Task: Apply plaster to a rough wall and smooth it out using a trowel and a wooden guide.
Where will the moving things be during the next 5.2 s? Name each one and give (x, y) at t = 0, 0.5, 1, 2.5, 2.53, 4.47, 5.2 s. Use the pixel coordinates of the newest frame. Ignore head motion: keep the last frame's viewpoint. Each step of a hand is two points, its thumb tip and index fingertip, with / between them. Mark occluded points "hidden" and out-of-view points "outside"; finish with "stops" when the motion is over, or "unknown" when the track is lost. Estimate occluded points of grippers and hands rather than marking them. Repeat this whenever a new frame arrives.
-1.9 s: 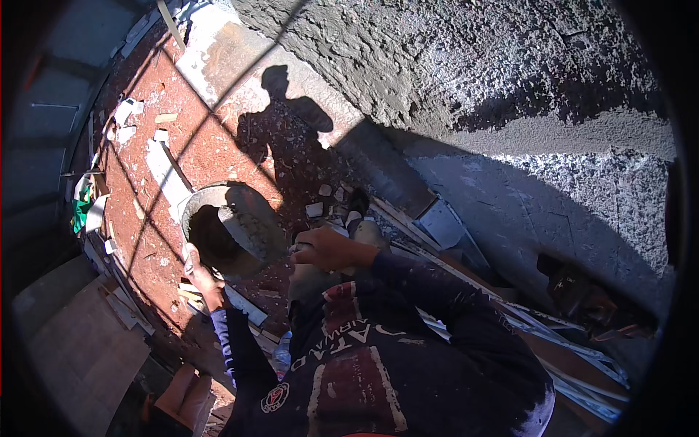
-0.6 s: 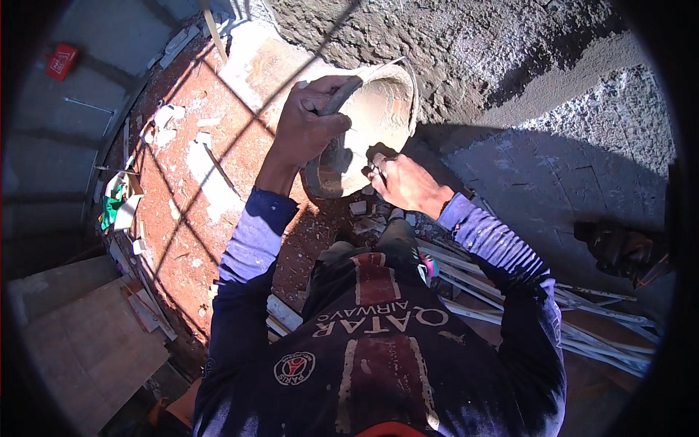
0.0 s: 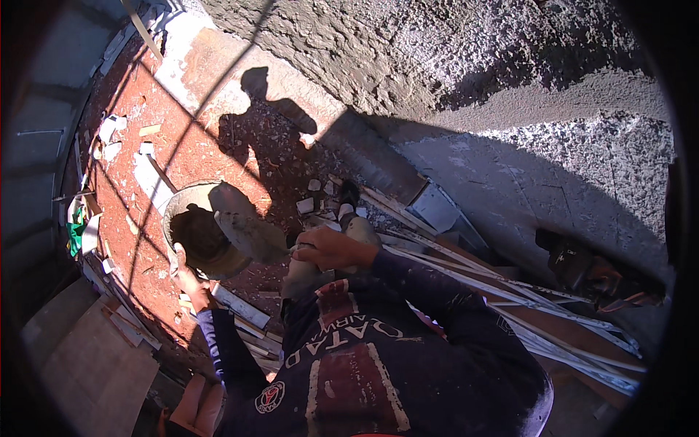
steel trowel with wooden handle: (256, 235) (475, 77) (229, 161) (181, 198) (179, 189) (297, 162) (203, 212)
mortar-stained bucket: (210, 229) (253, 205) (255, 138) (180, 119) (179, 122) (184, 338) (202, 402)
left hand: (179, 246)/(177, 243) (216, 214)/(221, 209) (167, 158)/(187, 155) (104, 211)/(86, 171) (102, 210)/(85, 171) (259, 348)/(250, 356) (220, 246)/(221, 247)
right hand: (303, 250)/(312, 251) (541, 143)/(533, 131) (246, 168)/(256, 157) (243, 218)/(243, 196) (248, 224)/(246, 201) (316, 170)/(324, 172) (214, 215)/(216, 209)

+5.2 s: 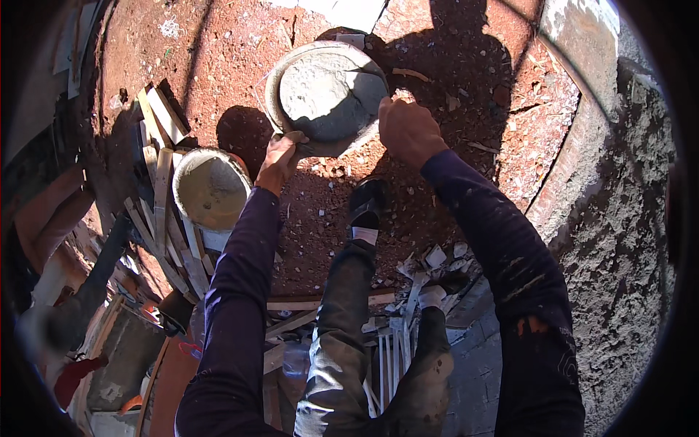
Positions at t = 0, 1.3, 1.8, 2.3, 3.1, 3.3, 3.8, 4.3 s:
steel trowel with wooden handle: (377, 83) (599, 413) (558, 403) outside (564, 404) hidden (492, 434) outside
mortar-stained bucket: (325, 98) (541, 434) outside outside outside outside outside outside
left hand: (300, 133)/(297, 133) (429, 395)/(429, 380) (519, 424)/(538, 397) outside/(507, 421) (375, 436)/(378, 432) outside/(421, 427) outside/(515, 425) outside/(497, 431)
right hand: (386, 121)/(397, 119) (582, 434)/(584, 424) (542, 418)/(543, 415) outside/(499, 436) (548, 417)/(542, 416) unknown

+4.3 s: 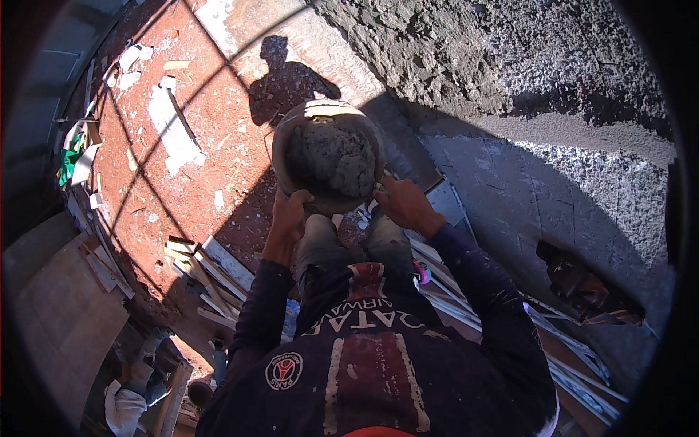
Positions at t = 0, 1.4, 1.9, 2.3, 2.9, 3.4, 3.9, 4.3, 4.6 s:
steel trowel with wooden handle: (376, 189) (387, 180) (380, 191) (309, 242) (461, 148) (394, 207) (323, 202) (527, 114) (591, 108)
mortar-stained bucket: (329, 156) (382, 151) (334, 162) (291, 200) (370, 176) (364, 175) (298, 191) (293, 215) (318, 199)
left hand: (308, 195)/(303, 177) (362, 181)/(345, 146) (310, 200)/(305, 182) (293, 245)/(288, 234) (354, 206)/(342, 187) (339, 207)/(333, 176) (281, 231)/(274, 212) (285, 255)/(282, 256) (309, 235)/(305, 230)
right hand: (376, 195)/(386, 190) (402, 189)/(408, 189) (380, 199)/(390, 191) (361, 251)/(359, 240) (503, 174)/(507, 160) (398, 219)/(405, 213) (363, 238)/(372, 227) (548, 151)/(540, 159) (605, 140)/(596, 144)

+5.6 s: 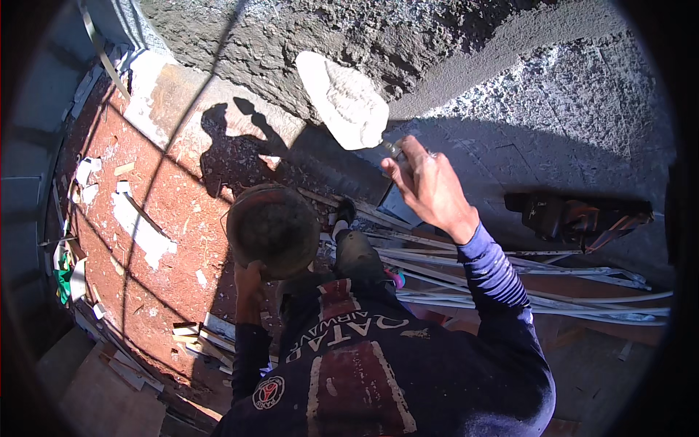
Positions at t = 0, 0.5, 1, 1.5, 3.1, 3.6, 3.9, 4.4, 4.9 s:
steel trowel with wooden handle: (352, 109) (395, 66) (310, 187) (297, 240) (275, 207) (204, 269) (178, 296) (277, 33) (249, 196)
mortar-stained bucket: (273, 231) (240, 291) (280, 224) (254, 223) (255, 188) (216, 254) (227, 298) (244, 239) (217, 178)
left hand: (258, 266)/(251, 254) (238, 317)/(236, 316) (273, 251)/(257, 235) (245, 263)/(240, 248) (250, 218)/(230, 203) (218, 290)/(211, 280) (242, 338)/(235, 330) (245, 272)/(246, 273) (221, 208)/(200, 192)
right hand: (389, 169)/(399, 159) (432, 80)/(429, 91) (350, 187)/(348, 180) (304, 249)/(310, 238) (293, 220)/(302, 213) (236, 273)/(243, 258) (219, 268)/(231, 267) (339, 44)/(349, 50) (263, 202)/(269, 195)

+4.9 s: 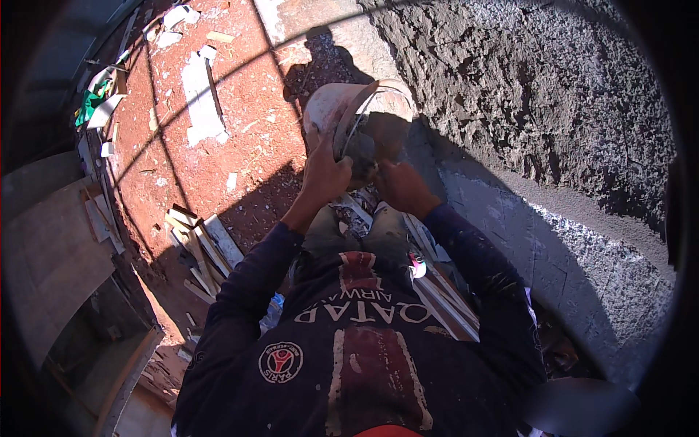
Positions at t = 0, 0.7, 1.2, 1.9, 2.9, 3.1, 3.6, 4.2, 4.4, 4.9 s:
steel trowel with wooden handle: (367, 162) (237, 157) (602, 72) (329, 53) (387, 0) outside (354, 24) (239, 46) (205, 41) outside
mortar-stained bucket: (358, 129) (251, 161) (268, 160) (279, 46) (242, 119) (281, 81) (320, 11) (242, 57) (203, 87) (243, 64)
left hand: (345, 159)/(329, 127) (237, 200)/(237, 200) (236, 190)/(239, 185) (282, 38)/(279, 38) (203, 131)/(203, 132) (243, 91)/(243, 86) outside/(323, 0) (192, 66)/(197, 61) (161, 105)/(167, 97) (206, 71)/(205, 66)
right hand: (379, 177)/(385, 174) (291, 165)/(302, 162) (616, 108)/(602, 113) (334, 72)/(342, 72) (402, 35)/(405, 45) (554, 15)/(552, 28) (366, 38)/(368, 31) (267, 74)/(281, 75) (250, 59)/(255, 62) outside

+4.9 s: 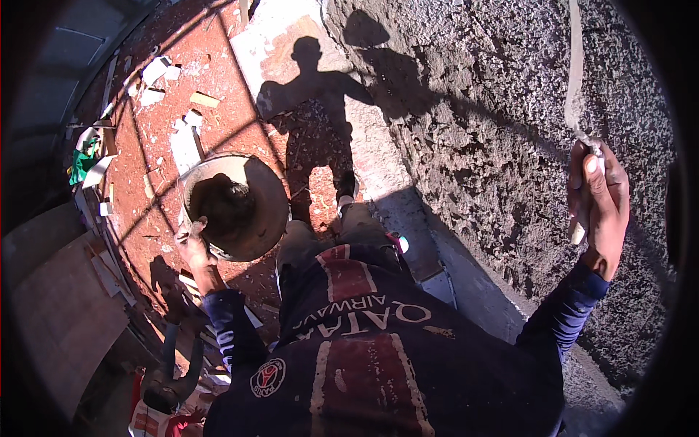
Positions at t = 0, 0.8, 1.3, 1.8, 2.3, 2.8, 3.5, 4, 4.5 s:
steel trowel with wooden handle: (575, 98) (197, 140) (214, 152) (150, 207) (515, 25) (212, 110) (163, 155) (447, 23) (237, 99)
mortar-stained bucket: (235, 208) (184, 123) (203, 129) (151, 214) (201, 197) (185, 113) (164, 144) (185, 223) (194, 115)
left hand: (200, 223)/(197, 213) (145, 128)/(147, 107) (175, 137)/(176, 103) (123, 248)/(123, 236) (170, 219)/(168, 209) (150, 132)/(149, 111) (130, 170)/(131, 159) (158, 232)/(158, 224) (150, 134)/(152, 121)
right hand: (576, 153)/(562, 145) (241, 182)/(247, 170) (230, 189)/(235, 171) (196, 227)/(198, 219) (541, 88)/(530, 87) (230, 143)/(235, 129) (190, 194)/(200, 187) (474, 50)/(469, 58) (246, 139)/(251, 131)

